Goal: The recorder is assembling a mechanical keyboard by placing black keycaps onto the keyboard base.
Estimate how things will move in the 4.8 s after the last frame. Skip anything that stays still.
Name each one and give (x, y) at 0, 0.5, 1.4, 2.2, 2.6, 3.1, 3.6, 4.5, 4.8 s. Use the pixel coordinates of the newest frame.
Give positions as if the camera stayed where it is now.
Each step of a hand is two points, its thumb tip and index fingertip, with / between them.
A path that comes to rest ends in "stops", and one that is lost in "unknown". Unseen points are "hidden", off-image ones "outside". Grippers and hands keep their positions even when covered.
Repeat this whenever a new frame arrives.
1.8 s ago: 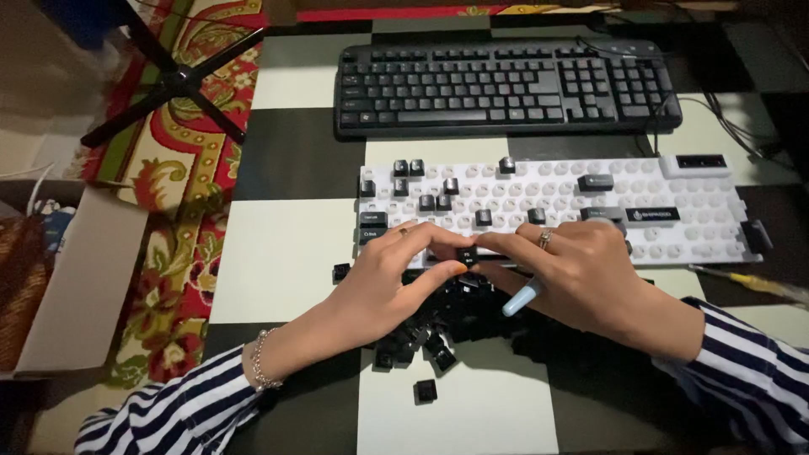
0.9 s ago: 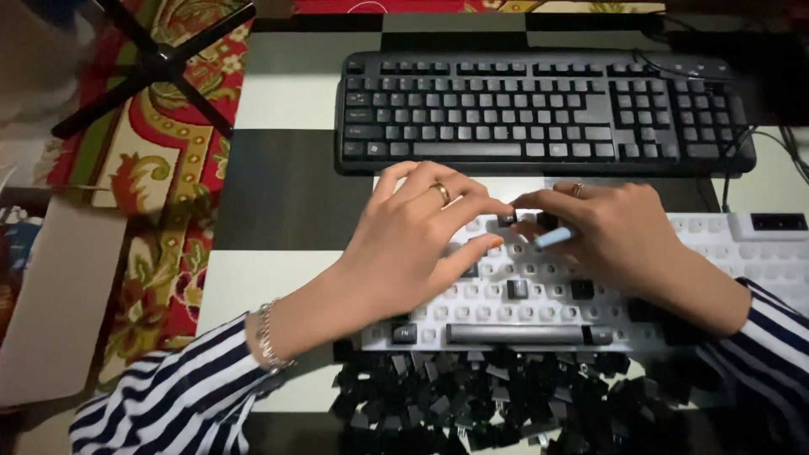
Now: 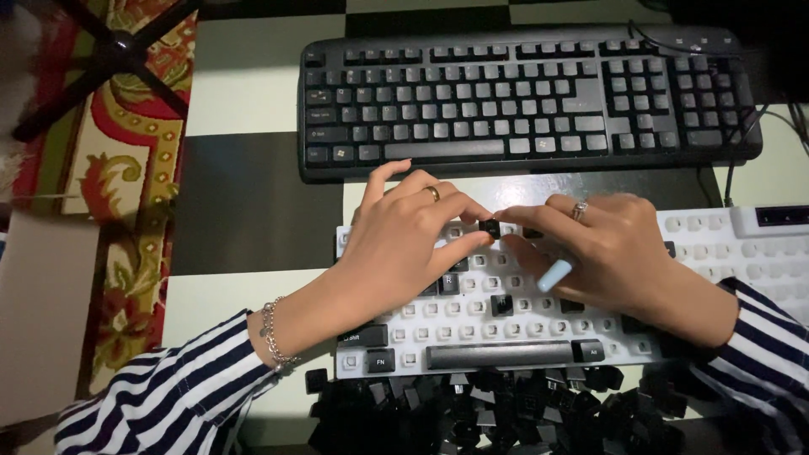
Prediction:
blue-handled makeup brush: (569, 263) (553, 259) (575, 329) (543, 344) (542, 339) (548, 334) (548, 350) (516, 451) (520, 448)
black function keycap: (489, 229) (487, 225) (472, 182) stops
black Alt keycap: hidden hidden hidden hidden hidden hidden (436, 328) (471, 384) (467, 382)
left hand: (485, 246)/(476, 225) (480, 234)/(468, 222) (460, 450)/(458, 306) (455, 390)/(445, 316) (444, 360)/(449, 334) (426, 354)/(438, 304) (438, 347)/(435, 314) (475, 400)/(485, 360) (477, 392)/(484, 356)
right hand: (513, 240)/(507, 218) (526, 273)/(512, 234) (528, 328)/(503, 295) (493, 344)/(478, 301) (496, 339)/(481, 305) (497, 330)/(484, 293) (492, 366)/(483, 334) outside outside

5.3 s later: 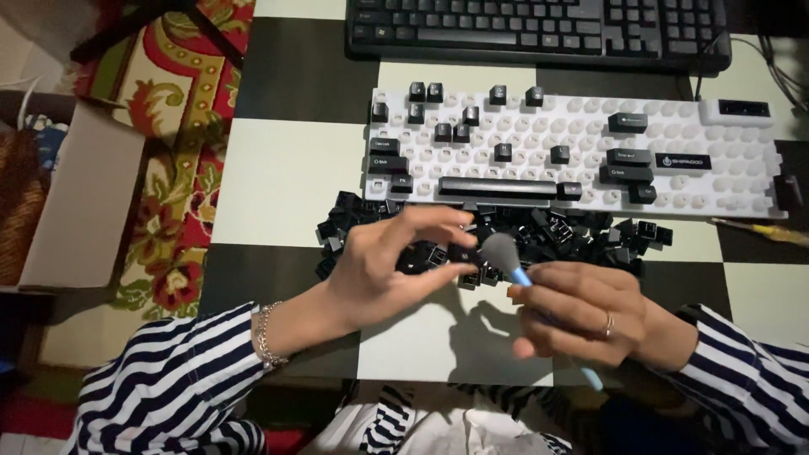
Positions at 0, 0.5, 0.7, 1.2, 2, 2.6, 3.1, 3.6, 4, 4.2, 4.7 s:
blue-handled makeup brush: (538, 303) (509, 304) (524, 313) (524, 315) (526, 276) (477, 188) (471, 192) (467, 190) (468, 196) (471, 196) (478, 199)
black Alt keycap: (463, 253) (458, 253) (462, 256) (469, 261) (404, 179) (420, 185) (416, 182) (413, 182) (410, 186) (409, 185) (423, 191)
left hand: (468, 277)/(464, 219) (457, 264)/(465, 215) (456, 267)/(465, 218) (459, 272)/(474, 229) (408, 193)/(411, 167) (414, 199)/(424, 164) (413, 197)/(422, 139) (412, 194)/(422, 134) (412, 200)/(419, 147) (414, 200)/(419, 152) (388, 197)/(386, 146)
right hand: (509, 338)/(534, 314) (490, 347)/(517, 319) (496, 359)/(537, 323) (493, 350)/(517, 322) (496, 304)/(505, 285) (456, 212)/(444, 183) (455, 211)/(434, 173) (451, 215)/(428, 179) (453, 217)/(420, 183) (459, 214)/(421, 184) (463, 216)/(428, 189)

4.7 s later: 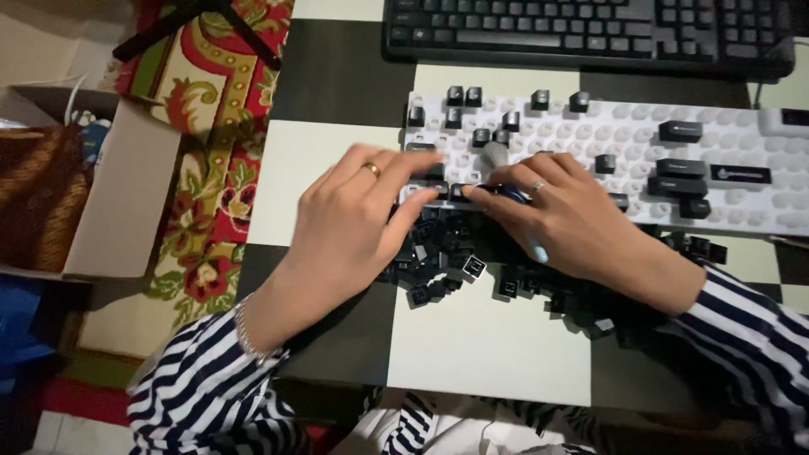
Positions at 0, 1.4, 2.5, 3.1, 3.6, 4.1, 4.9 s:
blue-handled makeup brush: (516, 202) (505, 280) (548, 253) (556, 251) (532, 352) stops
left hand: (431, 196)/(432, 146) (402, 233)/(387, 211) (453, 255)/(446, 226) (478, 288)/(472, 252) (496, 319)/(502, 287) (488, 302)/(491, 279) (485, 311)/(489, 288)
right hand: (500, 218)/(466, 190) (503, 313)/(464, 302) (505, 267)/(501, 236) (511, 261)/(505, 228) (492, 394)/(517, 357) (492, 389)/(526, 354) (486, 395)/(506, 354)

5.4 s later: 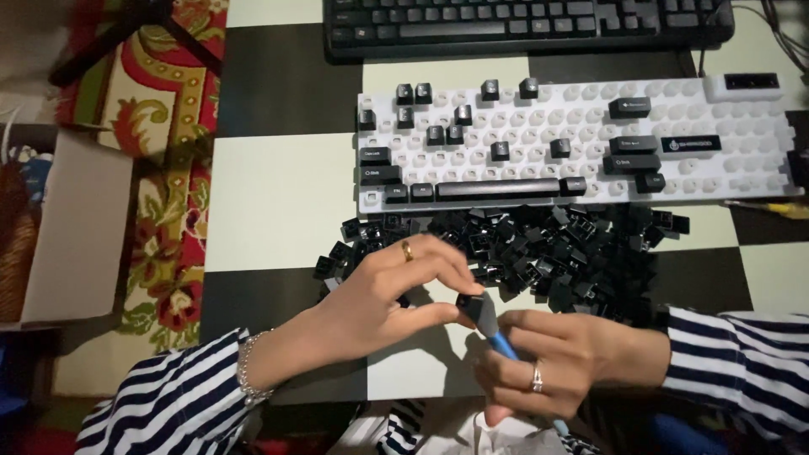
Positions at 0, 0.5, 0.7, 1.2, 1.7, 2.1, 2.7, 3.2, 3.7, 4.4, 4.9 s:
blue-handled makeup brush: (516, 361) (514, 361) (507, 333) (493, 289) (483, 274) (484, 275) (484, 277) (483, 277) (494, 293) (532, 299) (524, 308)
black Ctrl keycap: (469, 306) (468, 313) (457, 312) (366, 206) (363, 201) stops
small black keycap: hidden hidden hidden hidden hidden hidden hidden hidden hidden (389, 250) (473, 264)
left hand: (460, 321)/(470, 293) (456, 327)/(464, 299) (442, 327)/(456, 296) (362, 226)/(367, 195) (330, 220)/(356, 187) (325, 221)/(360, 184) (337, 224)/(364, 186) (372, 353)/(308, 215) (373, 290)/(357, 229) (389, 260)/(383, 248) (458, 269)/(465, 237)
right hand: (478, 415)/(486, 363) (475, 404)/(490, 359) (475, 387)/(492, 353) (452, 316)/(460, 290) (445, 301)/(473, 280) (447, 298)/(474, 279) (447, 301)/(473, 282) (452, 303)/(466, 286) (465, 319)/(472, 298) (495, 321)/(511, 303) (490, 328)/(512, 313)

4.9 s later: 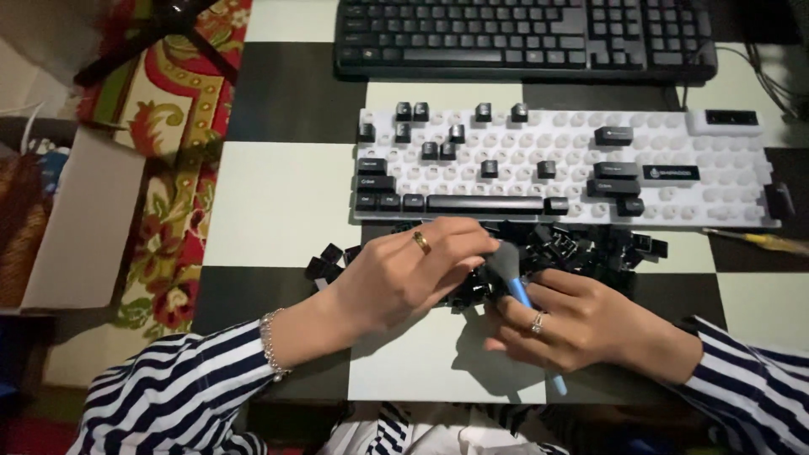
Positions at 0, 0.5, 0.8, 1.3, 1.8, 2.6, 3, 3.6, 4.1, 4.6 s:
blue-handled makeup brush: (528, 313) (545, 320) (535, 345) (577, 272) (562, 271) (549, 284) (544, 293) (556, 266) (567, 255) (557, 251)
small black keycap: (483, 265) (510, 268) (495, 272) (490, 248) hidden hidden hidden hidden hidden hidden
left hand: (468, 270)/(477, 239) (501, 278)/(521, 246) (499, 286)/(524, 246) (489, 273)/(509, 224) (401, 253)/(431, 223) (398, 304)/(354, 224) (413, 272)/(388, 236) (488, 253)/(488, 221) (481, 255)/(513, 212) (486, 287)/(491, 201)
right hand: (495, 331)/(516, 317) (501, 334)/(526, 317) (496, 367)/(528, 346) (521, 309)/(535, 275) (522, 281)/(516, 258) (515, 291)/(504, 275) (510, 298)/(499, 280) (512, 271)/(514, 259) (512, 260)/(518, 217) (505, 260)/(506, 231)

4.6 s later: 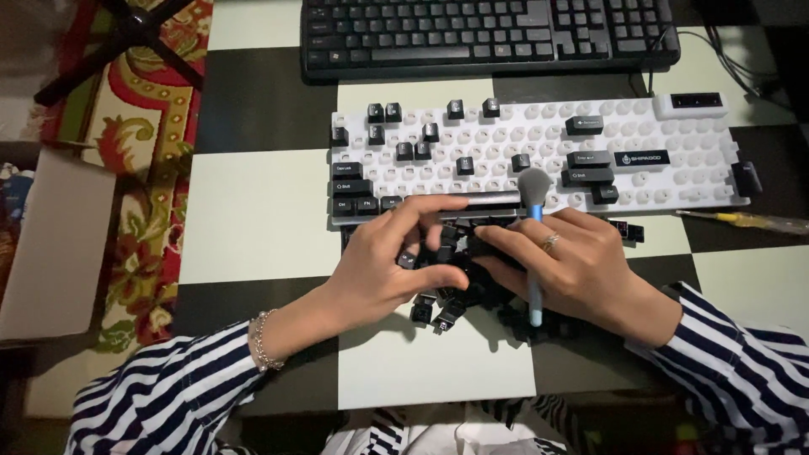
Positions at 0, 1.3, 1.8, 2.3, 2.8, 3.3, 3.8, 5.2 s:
blue-handled makeup brush: (535, 245) (537, 246) (532, 302) (522, 305) (511, 311) (519, 315) (525, 302) (525, 311)
small black keycap: hidden (371, 297) (459, 230) (462, 247) (466, 250) (474, 244) (476, 253) (473, 255)
left hand: (467, 285)/(466, 200) (378, 328)/(372, 307) (465, 244)/(466, 206) (464, 265)/(472, 227) (455, 265)/(487, 229) (469, 266)/(479, 226) (474, 277)/(478, 237) (457, 268)/(471, 241)
right hand: (486, 258)/(484, 228) (493, 259)/(489, 232) (484, 339)/(468, 297) (481, 339)/(479, 294) (472, 334)/(475, 308) (479, 331)/(485, 307) (483, 316)/(479, 297) (484, 346)/(482, 306)

